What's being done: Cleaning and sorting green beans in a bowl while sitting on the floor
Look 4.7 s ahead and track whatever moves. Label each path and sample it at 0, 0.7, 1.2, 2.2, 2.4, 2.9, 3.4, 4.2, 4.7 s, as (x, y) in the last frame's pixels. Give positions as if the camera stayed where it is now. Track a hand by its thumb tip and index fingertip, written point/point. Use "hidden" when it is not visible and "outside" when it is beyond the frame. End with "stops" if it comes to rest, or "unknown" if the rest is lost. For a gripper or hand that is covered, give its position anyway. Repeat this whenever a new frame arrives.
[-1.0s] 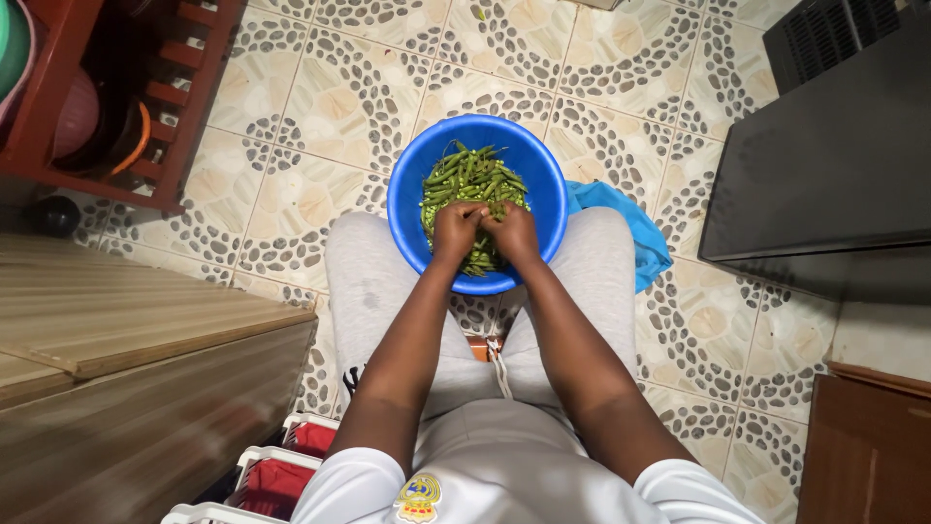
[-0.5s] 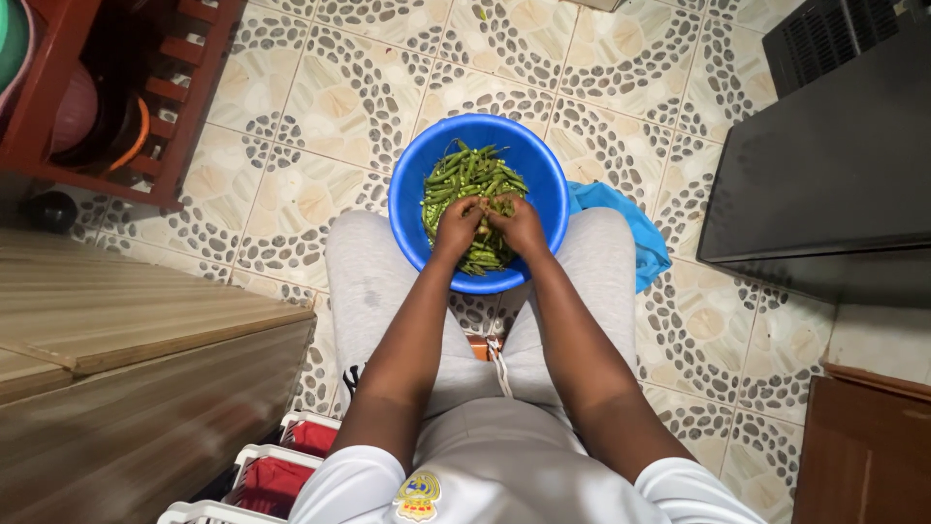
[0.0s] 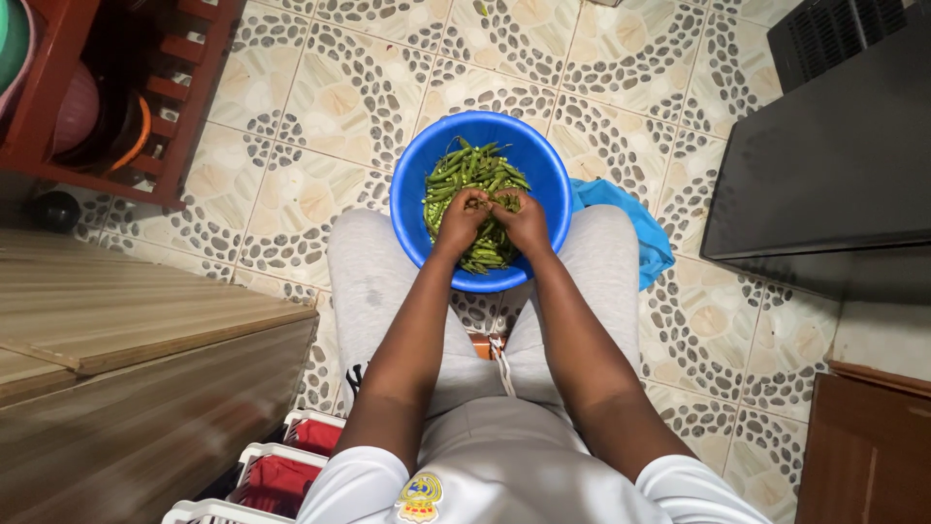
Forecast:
green bean pod: (490, 204) (518, 187) hidden hidden hidden hidden hidden hidden hidden
green bean pod: hidden hidden (508, 203) (490, 213) (484, 219) (486, 206) (532, 181) hidden hidden
left hand: (488, 205)/(486, 194) (476, 221)/(478, 220) (465, 214)/(468, 212) (487, 218)/(490, 215) (483, 219)/(485, 217) (479, 202)/(484, 203) (477, 224)/(484, 217) (490, 219)/(487, 211) (487, 209)/(485, 204)
right hand: (489, 201)/(494, 191) (509, 192)/(509, 173) (509, 195)/(507, 193) (494, 205)/(499, 207) (486, 210)/(495, 220) (486, 209)/(495, 196) (522, 180)/(526, 175) (492, 208)/(501, 208) (497, 202)/(503, 204)

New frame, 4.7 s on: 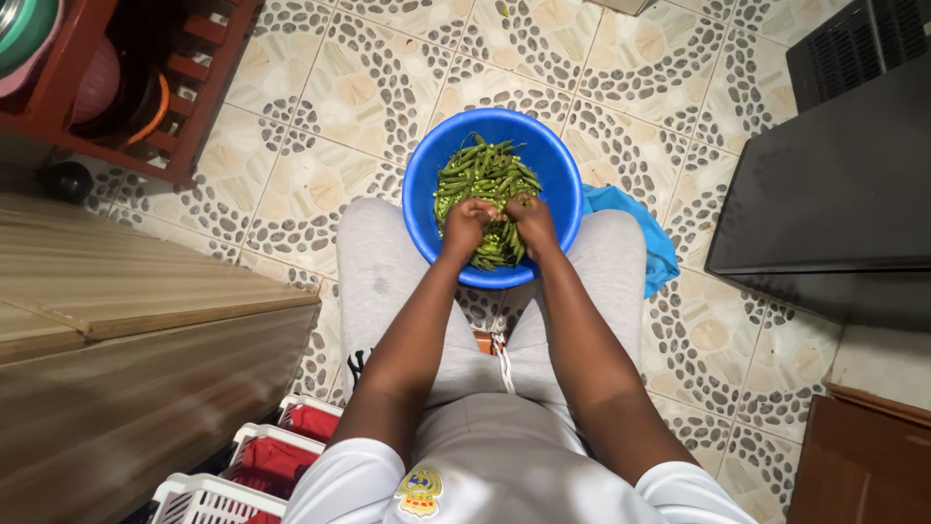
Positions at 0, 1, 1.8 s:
green bean pod: (500, 213) (486, 215) (538, 192)
left hand: (493, 208)/(491, 203) (473, 201)/(480, 200) (505, 182)/(503, 169)
right hand: (504, 202)/(510, 204) (478, 217)/(484, 205) (520, 187)/(531, 192)

